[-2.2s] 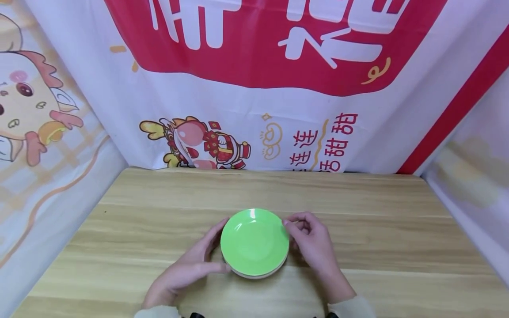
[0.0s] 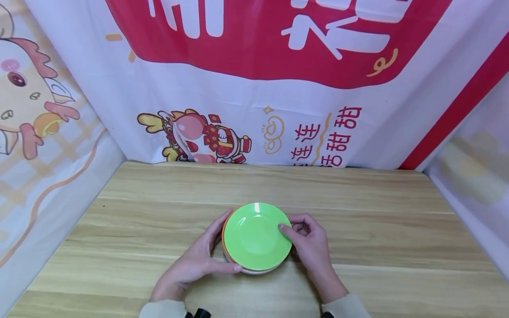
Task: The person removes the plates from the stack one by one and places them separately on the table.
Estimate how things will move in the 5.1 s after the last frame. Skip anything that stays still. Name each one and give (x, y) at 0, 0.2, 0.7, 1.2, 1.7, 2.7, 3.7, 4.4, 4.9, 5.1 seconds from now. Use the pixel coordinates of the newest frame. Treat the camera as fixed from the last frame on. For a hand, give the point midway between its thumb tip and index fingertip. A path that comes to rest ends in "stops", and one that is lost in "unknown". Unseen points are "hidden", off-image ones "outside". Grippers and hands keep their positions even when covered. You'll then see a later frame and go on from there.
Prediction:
green plate: (258, 236) (258, 236) (258, 236) (258, 237) (258, 236) (267, 235) stops
right hand: (279, 223) (279, 223) (280, 223) (280, 222) (280, 222) (285, 219) (284, 220) (289, 218) stops

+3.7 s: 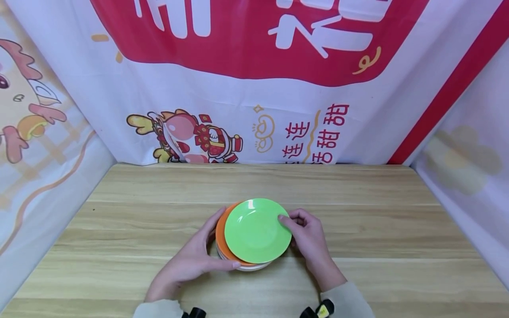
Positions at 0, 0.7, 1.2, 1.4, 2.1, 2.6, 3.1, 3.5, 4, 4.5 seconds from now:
green plate: (258, 231) (262, 229) (261, 229) (261, 229) (262, 228) (262, 228) (266, 221) (293, 202) (327, 189) (340, 188)
right hand: (277, 217) (281, 215) (283, 216) (283, 217) (283, 217) (283, 216) (289, 211) (314, 200) (345, 196) (356, 196)

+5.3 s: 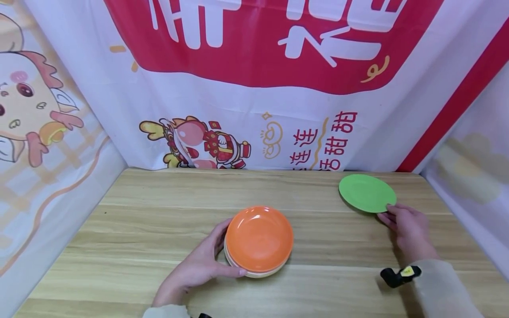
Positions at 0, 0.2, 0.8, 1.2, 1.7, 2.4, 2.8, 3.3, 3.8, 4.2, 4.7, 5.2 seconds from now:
green plate: (367, 193) (369, 193) (380, 193) stops
right hand: (382, 203) (385, 203) (394, 203) (400, 206) (398, 206) (399, 208) (400, 208) (400, 208) (396, 191) (373, 181) (328, 192) (294, 211)

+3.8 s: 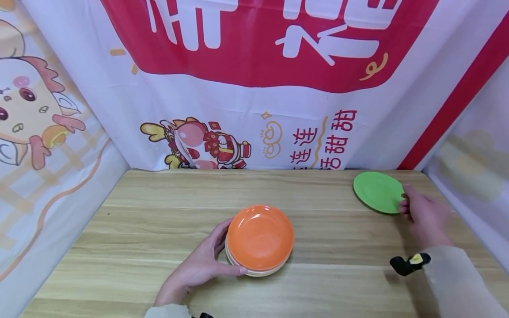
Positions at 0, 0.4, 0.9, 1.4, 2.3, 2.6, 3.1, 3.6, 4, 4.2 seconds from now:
right hand: (397, 189) (373, 178) (328, 191) (294, 210) (284, 226) stops

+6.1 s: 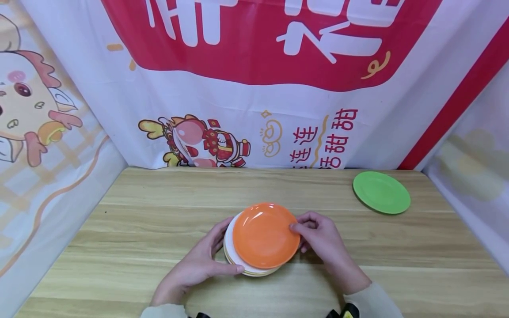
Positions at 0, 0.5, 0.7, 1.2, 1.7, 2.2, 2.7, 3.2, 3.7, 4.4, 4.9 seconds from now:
orange plate: (266, 236) (267, 235) (267, 234) (267, 234) (268, 234) (269, 232) (269, 231) (270, 230) (274, 225) (279, 216) (283, 211)
right hand: (287, 224) (289, 222) (289, 221) (289, 220) (290, 219) (291, 219) (291, 218) (292, 217) (296, 213) (302, 208) (306, 206)

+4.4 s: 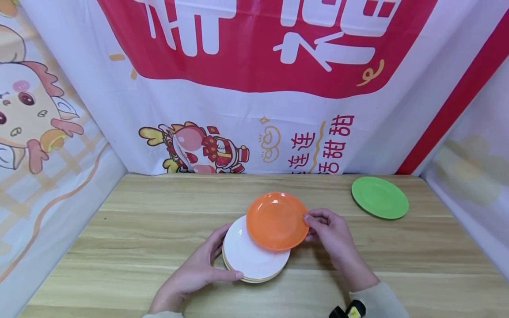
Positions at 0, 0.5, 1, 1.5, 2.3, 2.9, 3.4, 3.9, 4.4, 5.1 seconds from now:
orange plate: (278, 222) (282, 217) (286, 214) (287, 212) (293, 207) (302, 204) (309, 202) (315, 199) (319, 196) (320, 194)
right hand: (301, 214) (304, 211) (308, 210) (309, 210) (315, 208) (322, 207) (329, 208) (333, 207) (336, 206) (337, 204)

